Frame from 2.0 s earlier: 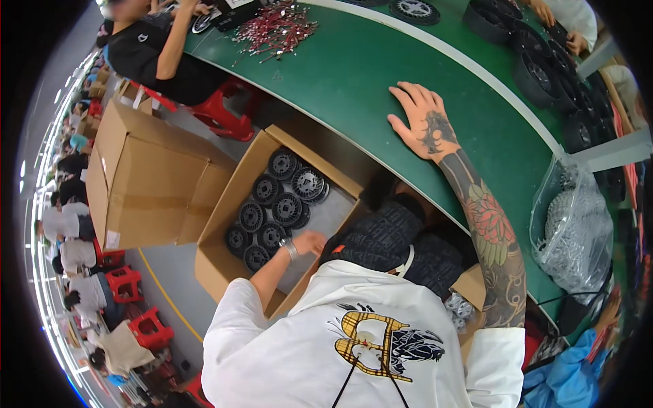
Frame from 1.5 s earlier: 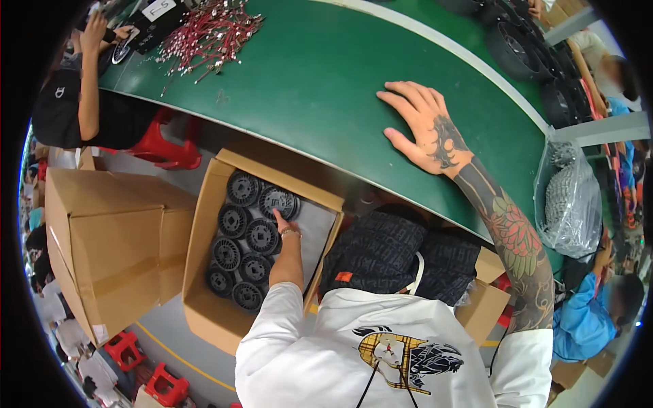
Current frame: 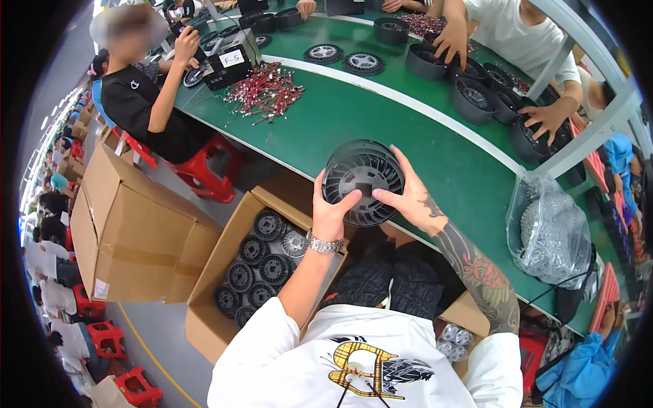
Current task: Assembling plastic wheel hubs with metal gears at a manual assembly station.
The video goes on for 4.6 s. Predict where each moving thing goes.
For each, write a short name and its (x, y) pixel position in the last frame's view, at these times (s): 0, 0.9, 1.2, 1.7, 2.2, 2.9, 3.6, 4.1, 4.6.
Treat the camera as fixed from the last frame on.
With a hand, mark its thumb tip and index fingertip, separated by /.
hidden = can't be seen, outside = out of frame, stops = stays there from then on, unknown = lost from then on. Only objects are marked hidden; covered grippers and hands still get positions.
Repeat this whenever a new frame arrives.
stack of black plastic wheel hubs: (363, 184) (415, 142) stops
black plastic wheel hub: (295, 243) (295, 243) (295, 243) (292, 244) (295, 187) (355, 149) stops
left hand: (358, 194)/(331, 166) (305, 259)/(310, 258) (300, 260)/(302, 262) (294, 254)/(293, 257) (282, 216)/(275, 201) (297, 177)/(293, 173) (280, 275)/(292, 271) (273, 274)/(289, 270) (260, 280)/(267, 262)
right hand: (373, 192)/(390, 146) (432, 138)/(435, 136) (452, 140)/(464, 132) (458, 158)/(462, 142) (448, 153)/(455, 135) (428, 170)/(454, 129) (429, 159)/(453, 129) (434, 157)/(454, 130) (432, 155)/(449, 128)

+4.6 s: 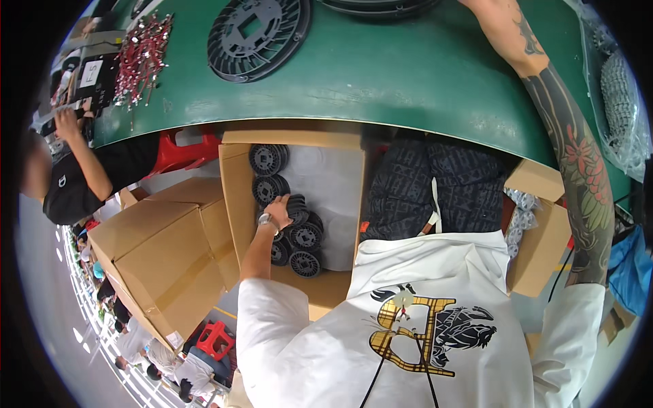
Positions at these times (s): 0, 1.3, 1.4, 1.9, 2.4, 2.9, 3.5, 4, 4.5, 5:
stack of black plastic wheel hubs: (293, 212) (225, 18) (236, 10) (245, 2) (252, 10) stops
stack of black plastic wheel hubs: (306, 235) (306, 235) (306, 235) (306, 235) (306, 235) (306, 235) (315, 225) (315, 237) (303, 251) (123, 231)
left hand: (290, 219)/(287, 196) (206, 12)/(198, 24) (206, 10)/(194, 24) (206, 1)/(208, 2) (143, 87)/(151, 67) (310, 226)/(310, 205) (316, 230)/(312, 205) (316, 236)/(325, 225) (303, 241)/(306, 227) (179, 207)/(166, 176)
right hand: outside (416, 7)/outside (414, 13)/outside (414, 3)/outside (423, 7)/outside (435, 6)/outside unknown

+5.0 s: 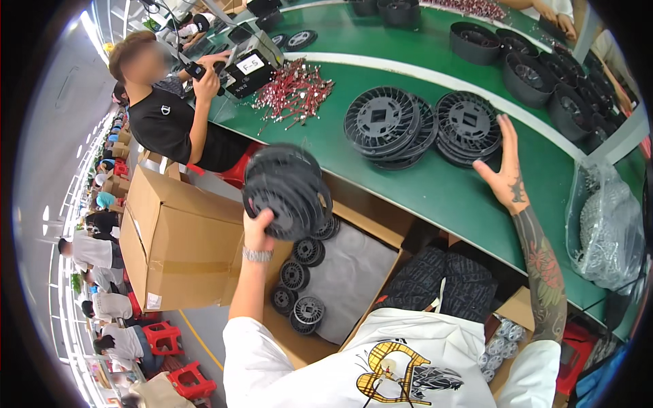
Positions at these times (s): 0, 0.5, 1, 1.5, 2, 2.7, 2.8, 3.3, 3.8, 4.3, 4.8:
stack of black plastic wheel hubs: (286, 192) (312, 125) (336, 92) stops
black plastic wheel hub: hidden hidden hidden (311, 119) (333, 102) (325, 126) (326, 129) (307, 139) (301, 157) (476, 232) (498, 231)
clear plastic bag of silver gears: (604, 224) (604, 224) (604, 224) (604, 224) (604, 224) (604, 224) (604, 224) (604, 224) (604, 224) (591, 210) (609, 213)
left hand: (271, 212)/(265, 187) (299, 118)/(294, 118) (291, 113)/(263, 115) (362, 148)/(339, 116) (378, 141)/(362, 102) (324, 129)/(307, 116) (327, 128)/(302, 116) (296, 136)/(277, 127) (286, 158)/(267, 148) (465, 228)/(464, 200) (493, 219)/(496, 191)

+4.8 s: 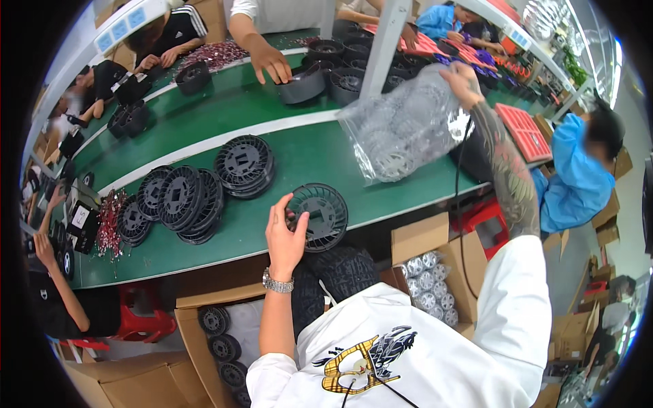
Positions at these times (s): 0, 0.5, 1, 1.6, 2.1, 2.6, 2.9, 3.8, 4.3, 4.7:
black plastic wheel hub: (315, 217) (322, 217) (314, 220) (320, 215) (308, 214) (308, 213) (311, 213) (306, 213) (303, 218) (302, 217)
clear plastic bag of silver gears: (406, 128) (417, 136) (390, 128) (407, 134) (393, 137) stops
silver metal gear: hidden hidden hidden hidden hidden (364, 163) (331, 183) (313, 191) (304, 196) (297, 195)
left hand: (306, 214)/(292, 194) (312, 214)/(299, 195) (305, 217)/(290, 199) (311, 212)/(297, 194) (289, 210)/(280, 198) (306, 229)/(298, 214) (316, 241)/(302, 213) (315, 242)/(294, 222) (314, 247)/(293, 232) (316, 244)/(295, 231)
right hand: (439, 70)/(448, 76) (454, 78)/(460, 80) (434, 46)/(439, 43) (461, 87)/(470, 89) (379, 160)/(374, 147) (373, 145)/(373, 135) (339, 164)/(336, 152) (328, 211)/(316, 191) (322, 207)/(306, 184) (312, 216)/(304, 206)

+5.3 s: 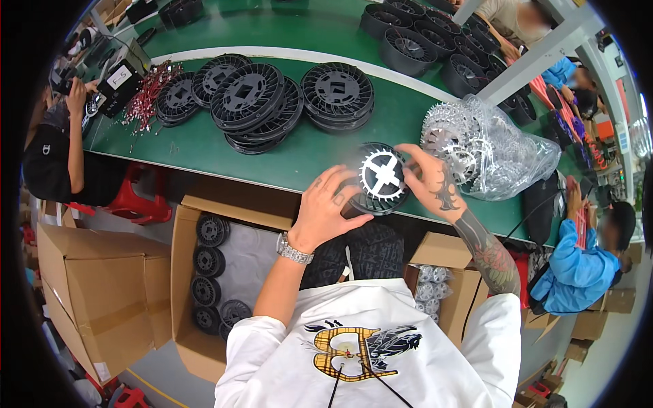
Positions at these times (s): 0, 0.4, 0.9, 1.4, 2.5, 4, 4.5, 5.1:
right hand: (407, 170)/(398, 150) (405, 180)/(398, 173) (401, 182)/(401, 174) (401, 178)/(398, 168) (401, 178)/(397, 168) (403, 186)/(395, 178) (403, 184)/(395, 175) (407, 190)/(402, 180)

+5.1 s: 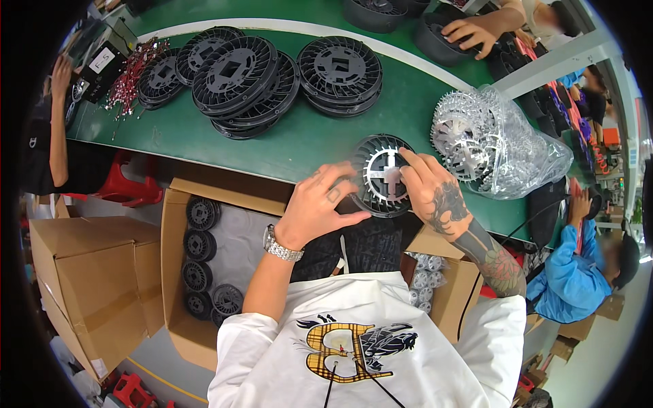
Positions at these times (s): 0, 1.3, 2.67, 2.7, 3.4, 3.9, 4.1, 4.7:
black plastic wheel hub: (383, 175) (382, 178) (383, 178) (382, 178) (386, 128) (404, 110) stops
silver metal gear: (389, 174) (387, 176) (387, 176) (386, 175) (387, 125) (404, 106) stops
black plastic wheel hub: hidden hidden (341, 66) (341, 66) (341, 66) (337, 65) (359, 68) (374, 179)
left hand: (365, 211)/(352, 191) (364, 212)/(353, 191) (360, 212)/(351, 191) (360, 212)/(351, 190) (336, 104)/(348, 92) (330, 105)/(341, 92) (343, 112)/(354, 97) (347, 216)/(367, 211)
right hand: (412, 184)/(407, 172) (409, 182)/(405, 172) (377, 222)/(377, 164) (377, 224)/(376, 165) (373, 156)/(384, 110) (400, 142)/(406, 105) (460, 155)/(457, 129) (472, 138)/(477, 129)

